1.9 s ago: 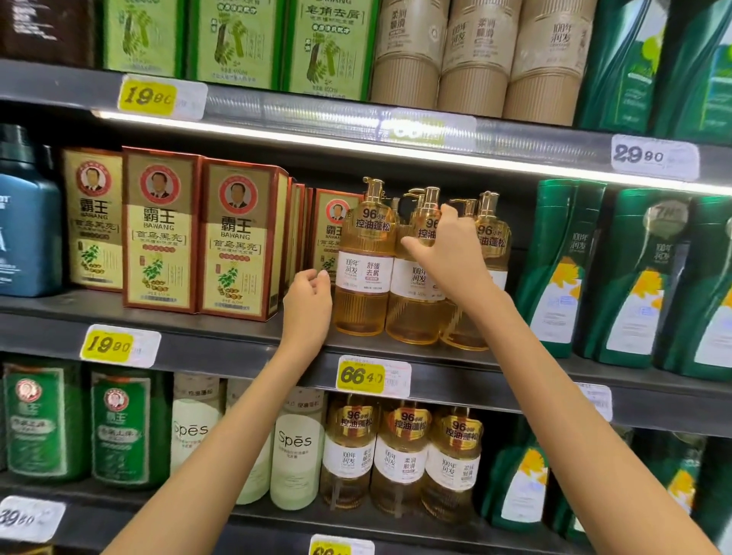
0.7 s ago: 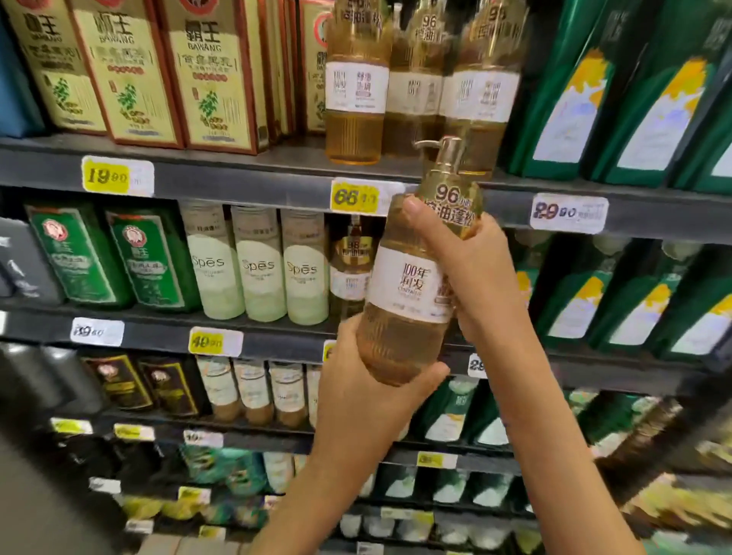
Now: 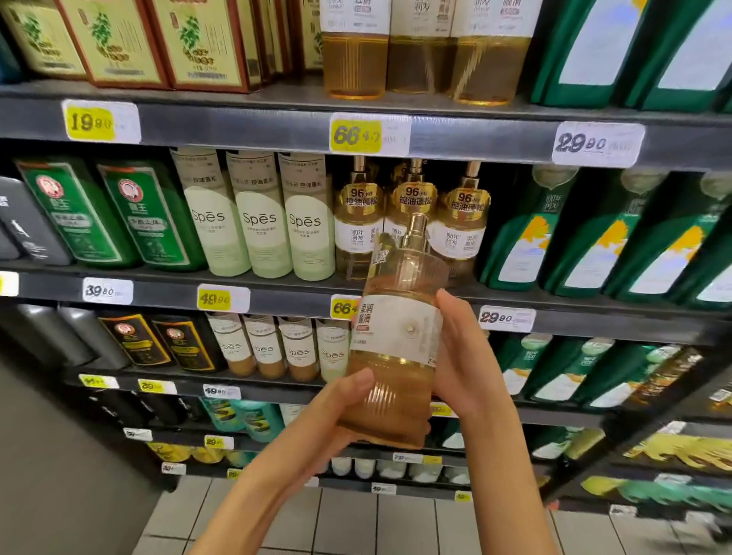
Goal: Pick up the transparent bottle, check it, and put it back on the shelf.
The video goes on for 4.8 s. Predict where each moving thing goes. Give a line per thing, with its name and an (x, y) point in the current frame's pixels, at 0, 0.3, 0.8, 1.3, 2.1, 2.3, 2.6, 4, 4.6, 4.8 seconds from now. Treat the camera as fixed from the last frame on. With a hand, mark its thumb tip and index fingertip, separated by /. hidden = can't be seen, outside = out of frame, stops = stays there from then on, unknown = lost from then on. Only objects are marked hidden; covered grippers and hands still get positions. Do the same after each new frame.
transparent amber pump bottle: (396, 340) (387, 338) (378, 336) (364, 334) (349, 338) (355, 328) (354, 359) outside (437, 8) (430, 5)
left hand: (396, 375)/(414, 375) (416, 387)/(381, 346) (362, 344)/(370, 347) (343, 332)/(374, 330) (350, 358)/(347, 313) (348, 360)/(345, 307) (358, 385)/(348, 335) (430, 18)/outside (421, 36)/outside (414, 57)/(397, 5)
right hand: (421, 288)/(382, 283) (362, 304)/(383, 287) (376, 309)/(363, 295) (373, 306)/(349, 303) (342, 366)/(351, 305) (347, 376)/(361, 297) (353, 380)/(353, 312) outside/(424, 2) outside/(442, 18) (423, 38)/(456, 8)

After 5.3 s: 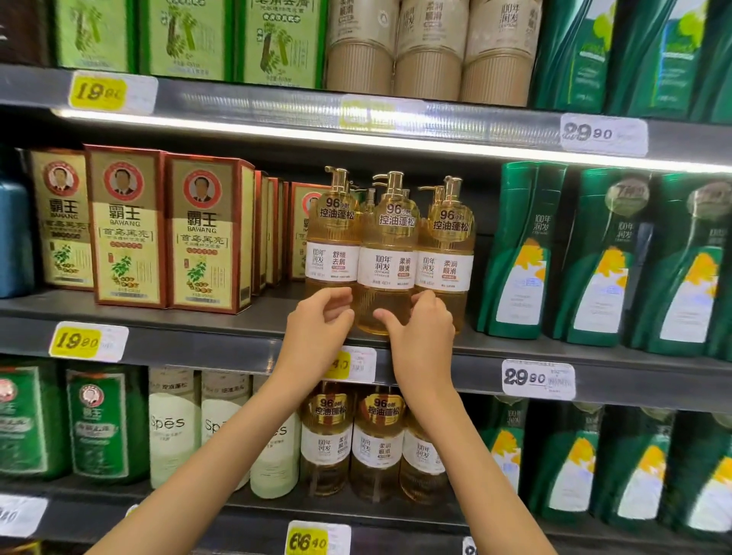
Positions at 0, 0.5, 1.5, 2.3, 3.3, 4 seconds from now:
transparent amber pump bottle: (445, 263) (445, 263) (453, 265) (406, 498) (397, 541) (381, 543)
left hand: (350, 306)/(350, 281) (329, 305)/(336, 286) (339, 319)/(351, 296) outside outside outside
right hand: (382, 302)/(412, 293) (386, 299)/(410, 297) (433, 258)/(455, 256) (401, 540)/(400, 501) (424, 554)/(381, 540) (421, 552)/(361, 541)

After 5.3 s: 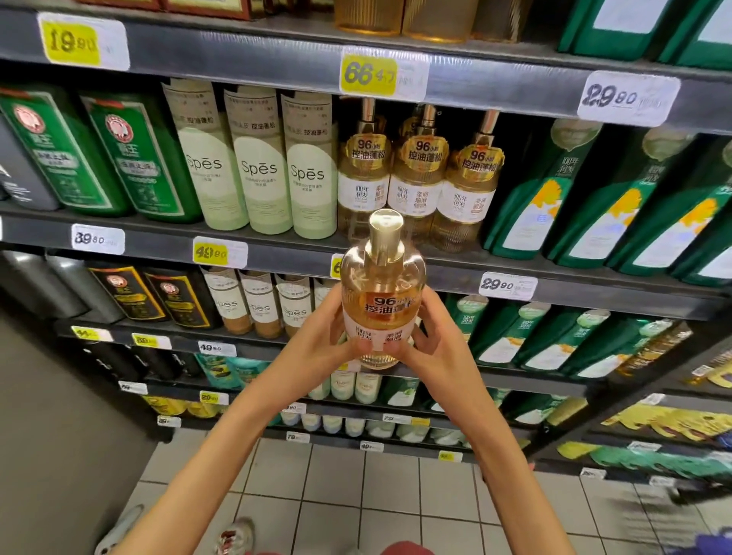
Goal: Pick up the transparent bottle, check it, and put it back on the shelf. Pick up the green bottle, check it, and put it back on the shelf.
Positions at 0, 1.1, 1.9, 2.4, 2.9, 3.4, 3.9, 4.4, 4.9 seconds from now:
transparent amber pump bottle: (381, 300) (474, 173) outside outside outside (516, 30) stops
green shampoo bottle without sticker: (618, 23) (618, 23) (618, 23) (618, 23) (618, 23) outside outside (556, 215) (550, 260)
left hand: (390, 341)/(380, 289) (475, 185)/(461, 166) (475, 10)/outside (445, 132)/(469, 125) (437, 156)/(459, 153) (437, 164)/(458, 157) (520, 146)/(540, 123) (536, 276)/(539, 255) (509, 298)/(523, 284)
right hand: (376, 340)/(392, 282) (458, 203)/(471, 151) outside outside outside outside outside (550, 234)/(543, 243) (593, 249)/(543, 229)

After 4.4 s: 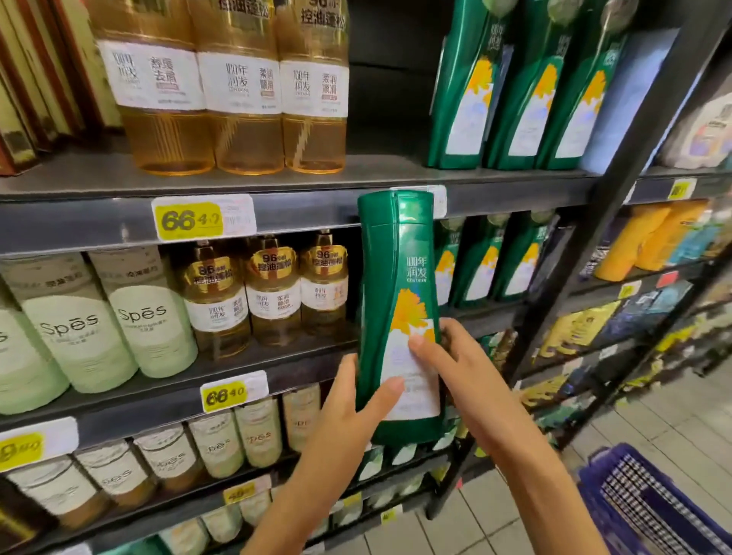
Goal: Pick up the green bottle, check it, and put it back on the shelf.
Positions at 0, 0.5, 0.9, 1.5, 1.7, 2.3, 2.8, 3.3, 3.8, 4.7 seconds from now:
green shampoo bottle without sticker: (400, 320) (408, 353) (457, 348) (462, 326) (462, 353) (407, 364) (415, 398) (431, 402) (443, 284) (388, 73)
left hand: (403, 380)/(400, 350) (389, 400)/(396, 371) (492, 397)/(485, 374) (521, 403)/(484, 344) (522, 412)/(518, 372) (440, 409)/(420, 372) (447, 448)/(426, 403) (472, 422)/(462, 413) (478, 329)/(469, 295) (423, 107)/(410, 78)
right hand: (401, 331)/(400, 331) (436, 330)/(395, 317) (475, 316)/(439, 319) (502, 325)/(472, 313) (483, 337)/(451, 320) (432, 390)/(414, 368) (438, 423)/(429, 401) (470, 399)/(437, 410) (500, 336)/(479, 308) (433, 101)/(420, 100)

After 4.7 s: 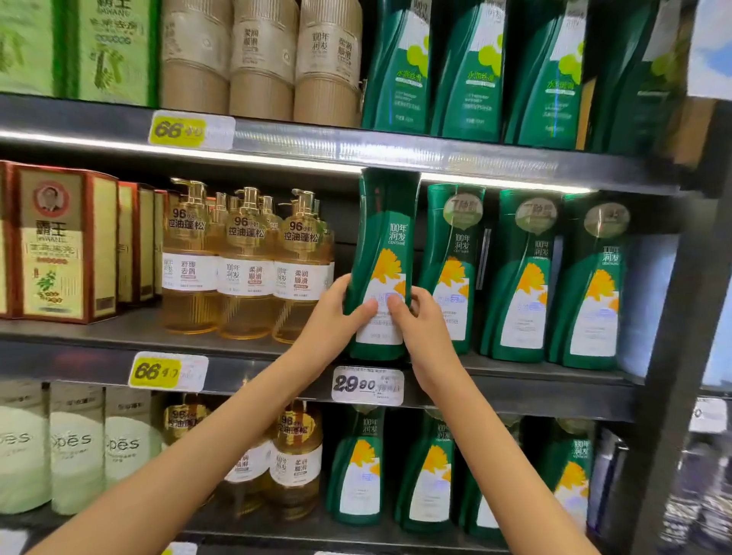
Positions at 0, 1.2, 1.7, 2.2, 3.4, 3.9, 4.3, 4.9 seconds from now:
green shampoo bottle without sticker: (382, 266) (377, 260) (376, 260) (372, 283) stops
green shampoo bottle with round sticker: (450, 269) (450, 269) (450, 269) (447, 268) (481, 352) outside outside outside
left hand: (377, 298)/(373, 275) (374, 327)/(359, 300) (372, 327)/(356, 303) (352, 339)/(331, 298) (397, 416)/(409, 385) outside outside outside
right hand: (389, 294)/(389, 290) (454, 334)/(444, 332) (475, 310)/(473, 296) (454, 265)/(490, 242) (485, 351)/(489, 360) (470, 552)/(427, 531) outside/(423, 523) outside

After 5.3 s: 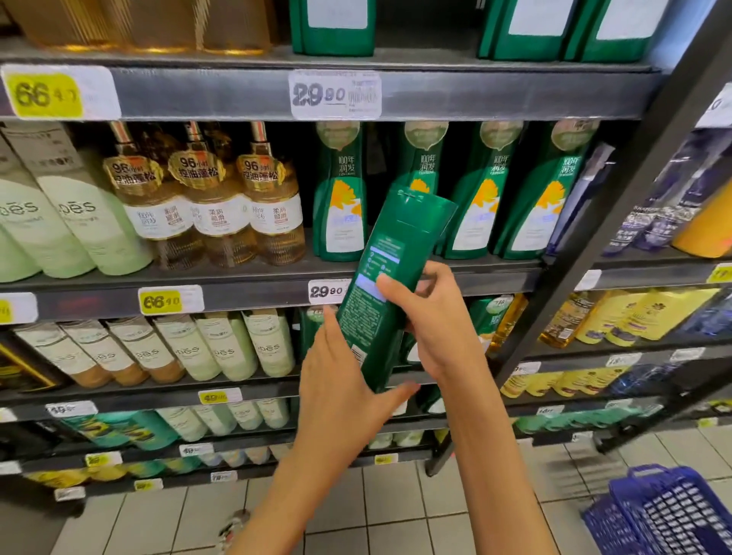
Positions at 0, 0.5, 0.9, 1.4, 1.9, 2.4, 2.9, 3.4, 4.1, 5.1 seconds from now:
green shampoo bottle with round sticker: (387, 288) (379, 313) (376, 311) (374, 330) (394, 351) (444, 15) outside outside outside outside
left hand: (419, 381)/(341, 300) (372, 360)/(385, 338) (372, 357)/(377, 326) (369, 391)/(369, 346) (397, 386)/(400, 363) (425, 130)/(430, 93) outside (435, 33)/outside (433, 28)/outside (419, 22)/outside
right hand: (374, 278)/(394, 265) (381, 289)/(369, 281) (378, 340)/(370, 319) (377, 370)/(371, 346) (405, 343)/(380, 353) (456, 77)/(440, 104) outside outside (532, 7)/outside outside

